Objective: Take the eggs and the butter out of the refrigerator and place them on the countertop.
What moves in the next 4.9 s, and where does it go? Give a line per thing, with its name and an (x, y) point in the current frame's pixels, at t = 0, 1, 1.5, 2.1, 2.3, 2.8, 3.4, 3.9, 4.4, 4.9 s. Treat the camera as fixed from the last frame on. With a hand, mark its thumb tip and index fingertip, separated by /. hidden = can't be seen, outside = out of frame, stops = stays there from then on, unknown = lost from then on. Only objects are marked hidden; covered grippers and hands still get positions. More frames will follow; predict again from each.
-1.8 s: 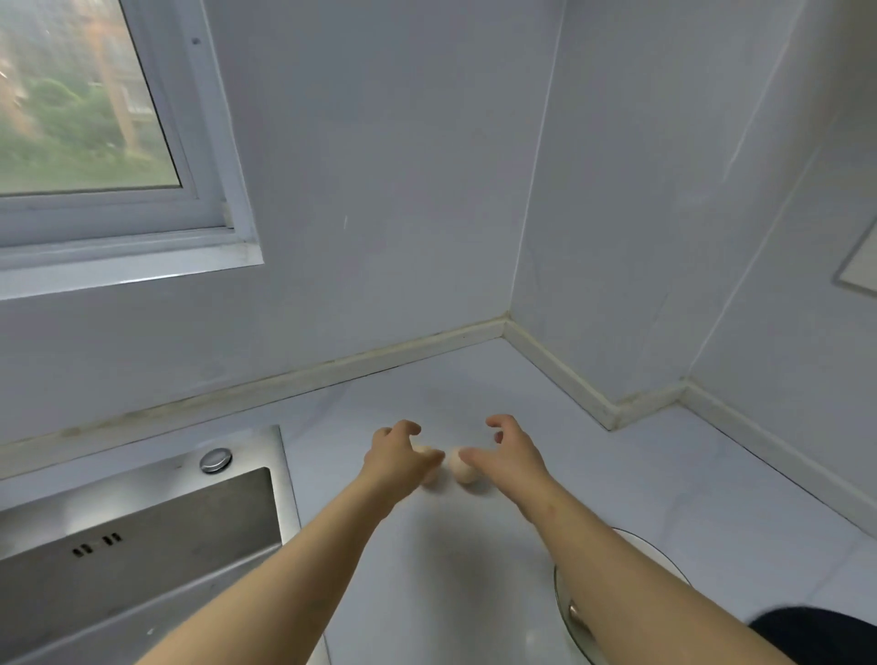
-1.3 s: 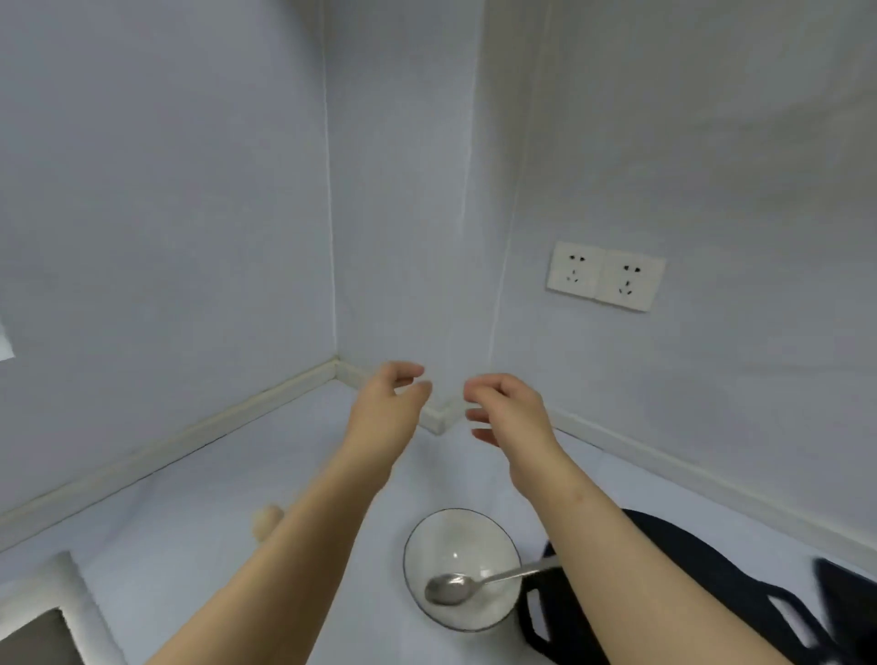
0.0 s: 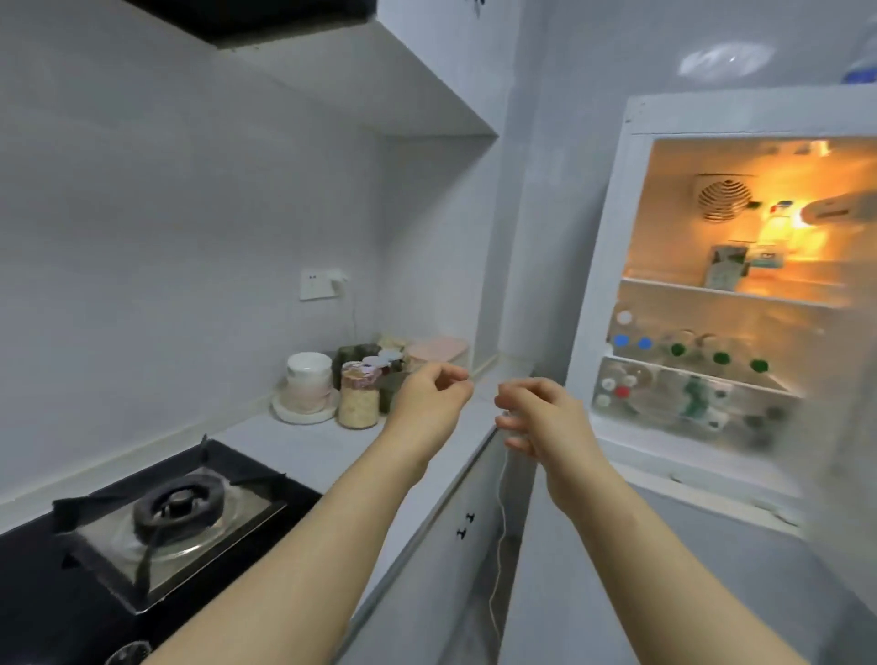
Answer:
left hand: (467, 375)/(471, 372) outside outside outside outside outside outside outside outside outside
right hand: (500, 388)/(495, 389) outside outside outside outside outside outside outside outside outside

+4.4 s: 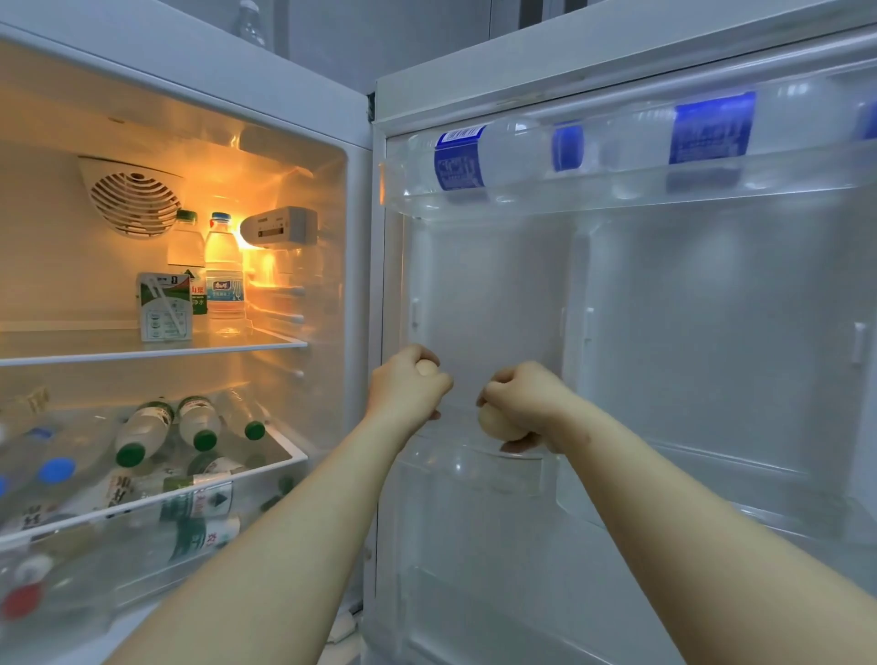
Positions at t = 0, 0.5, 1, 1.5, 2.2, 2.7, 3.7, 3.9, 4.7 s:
brown egg: (426, 367) (419, 362) (298, 380) hidden hidden hidden hidden hidden hidden
light brown egg: (499, 421) (494, 386) (432, 383) hidden hidden hidden hidden hidden hidden
left hand: (443, 374)/(443, 362) (438, 368)/(435, 355) (310, 340)/(305, 352) unknown
right hand: (487, 394)/(475, 406) (479, 353)/(483, 370) (425, 345)/(418, 365) unknown

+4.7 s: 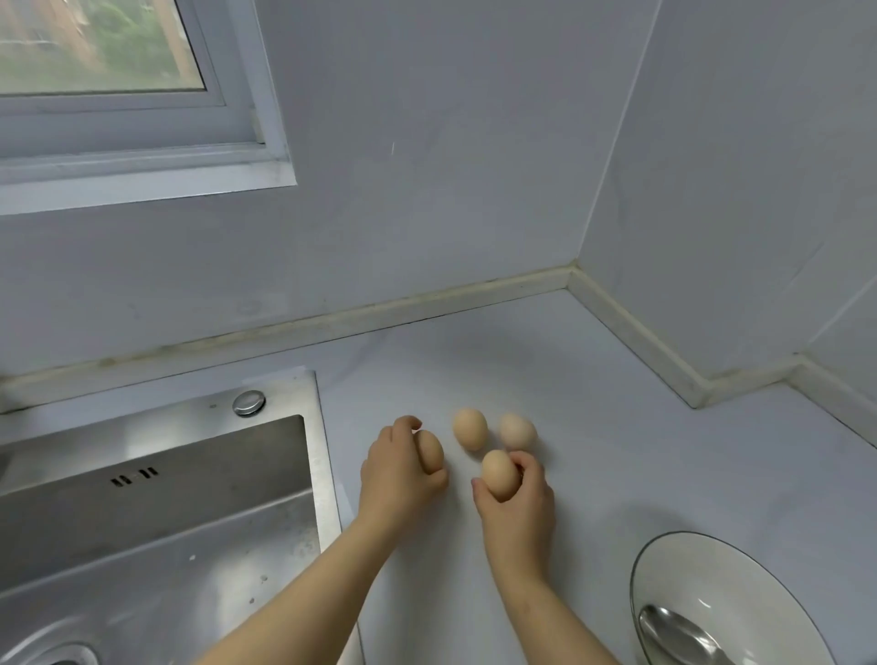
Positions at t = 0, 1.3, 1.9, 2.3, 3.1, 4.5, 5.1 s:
left hand: (437, 461)/(415, 416) (455, 491)/(413, 420) (464, 512)/(415, 435) (478, 545)/(433, 473) unknown
right hand: (473, 480)/(501, 457) (469, 495)/(528, 440) (498, 511)/(548, 458) (528, 565)/(575, 551) unknown

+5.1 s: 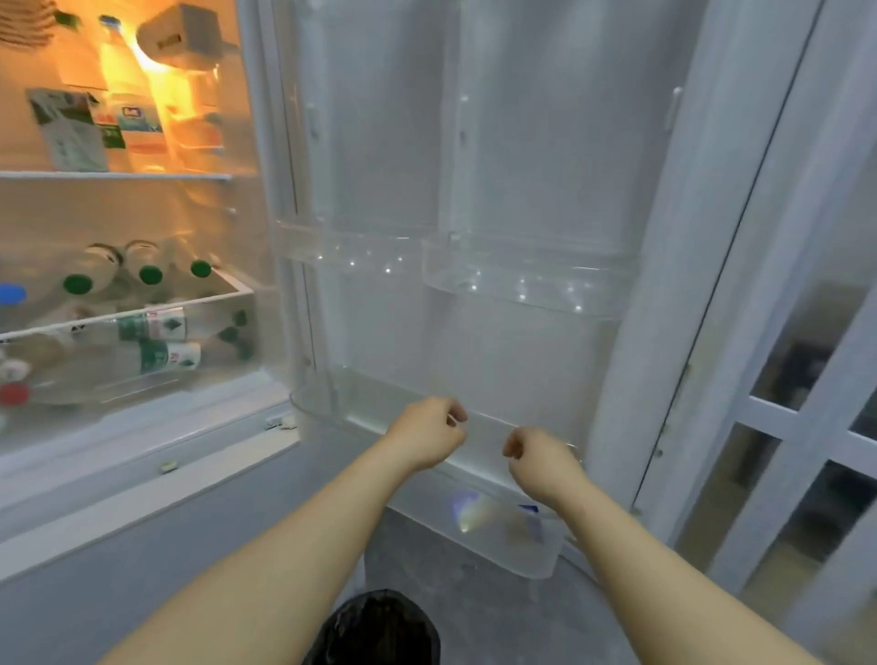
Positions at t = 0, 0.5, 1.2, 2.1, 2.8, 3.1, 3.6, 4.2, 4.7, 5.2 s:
gold and blue butter pack: (473, 511) (473, 511) (492, 479) (463, 432) (387, 419) (367, 413) (528, 383) (688, 328) (423, 315) hidden
gold and blue butter pack: (521, 522) (518, 506) (514, 484) (490, 453) (427, 427) (414, 429) (637, 427) (809, 361) (531, 323) hidden
white refrigerator door: (486, 233) (486, 233) (486, 233) (486, 233) (486, 233) (486, 233) (486, 233) (524, 221) (473, 244) (53, 221)
left hand: (462, 429)/(464, 419) (485, 508)/(470, 498) (486, 483)/(470, 470) (476, 436)/(473, 427) (399, 421)/(385, 401) (374, 416)/(363, 383) (547, 386)/(522, 339) (703, 330)/(674, 299) (433, 316)/(429, 263) unknown
right hand: (522, 458)/(500, 447) (529, 489)/(532, 499) (530, 473)/(521, 465) (494, 460)/(477, 450) (461, 430)/(446, 414) (466, 430)/(452, 417) (690, 409)/(648, 377) (763, 326)/(779, 301) (678, 369)/(769, 334) unknown

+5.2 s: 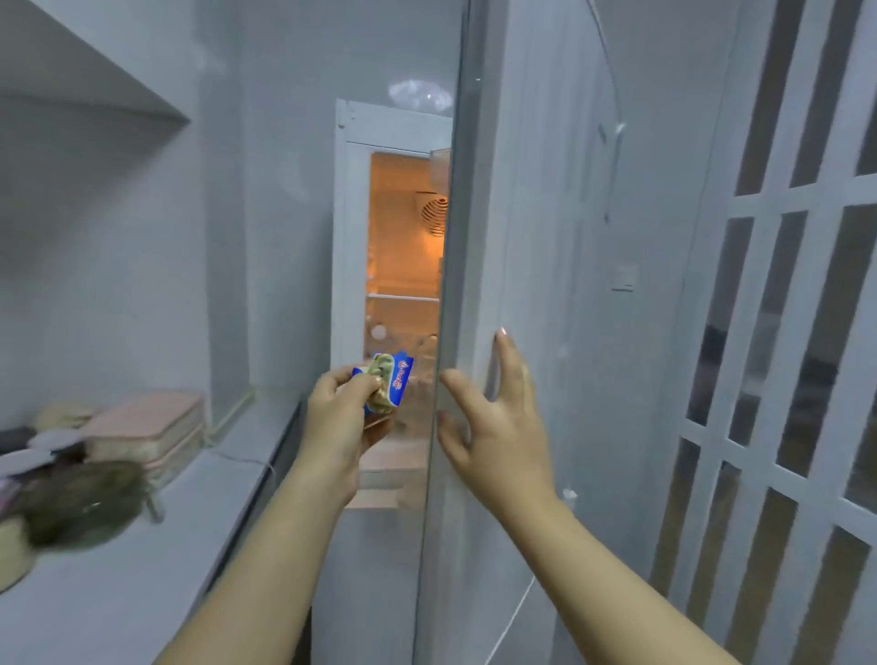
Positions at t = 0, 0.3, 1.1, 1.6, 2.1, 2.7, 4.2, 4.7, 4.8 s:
gold and blue butter pack: (367, 380) (284, 369) (259, 349) (278, 351) (241, 391) outside hidden hidden hidden
gold and blue butter pack: (392, 380) (304, 369) (276, 346) (297, 346) (268, 386) outside hidden hidden hidden
white refrigerator door: (528, 343) (462, 320) (446, 294) (434, 293) (398, 323) hidden hidden hidden hidden
left hand: (371, 378)/(371, 366) (285, 367)/(283, 358) (264, 341)/(262, 340) (286, 343)/(281, 342) (254, 383)/(243, 381) outside unknown
right hand: (441, 406)/(440, 372) (350, 383)/(343, 356) (320, 364)/(312, 323) (350, 380)/(332, 342) (281, 376)/(273, 363) outside unknown

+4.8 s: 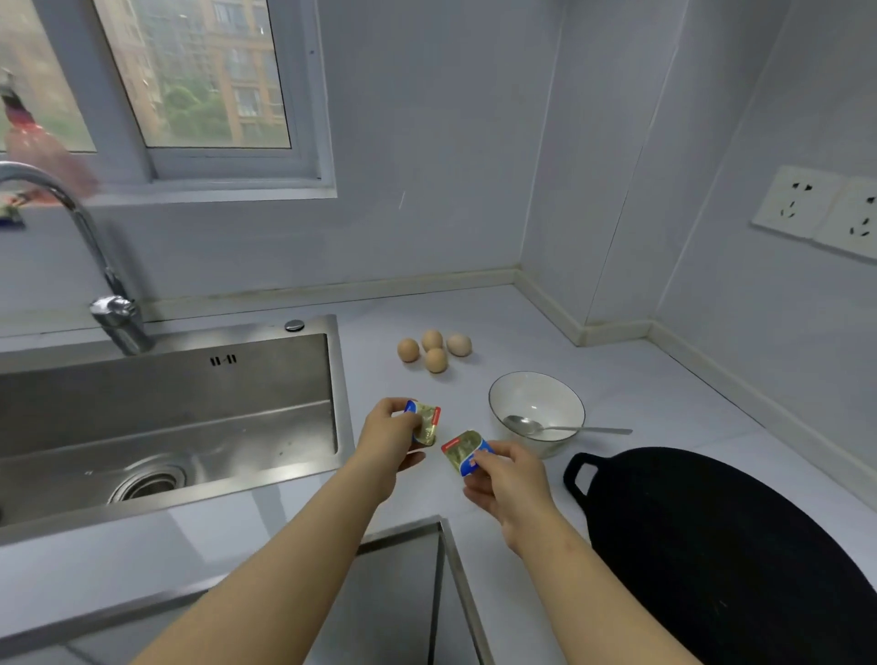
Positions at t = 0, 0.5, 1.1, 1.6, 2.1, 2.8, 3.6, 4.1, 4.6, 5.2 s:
gold and blue butter pack: (423, 422) (405, 399) (398, 406) stops
gold and blue butter pack: (466, 451) (438, 415) (420, 417) stops
black griddle pan: (733, 562) (733, 562) (733, 562) (733, 562) (733, 562) (733, 562) (693, 572) (708, 556) (746, 540) (743, 506)
left hand: (413, 416)/(414, 401) (402, 391)/(403, 383) (400, 397)/(396, 393) (398, 382)/(395, 377) (492, 314)/(496, 316) (715, 453)/(733, 455) (636, 521)/(580, 505) unknown
right hand: (475, 455)/(476, 444) (449, 425)/(449, 416) (437, 420)/(433, 413) (439, 412)/(435, 408) (527, 334)/(522, 329) (762, 489)/(750, 478) (812, 657)/outside outside (825, 662)/outside (812, 599)/(792, 601)

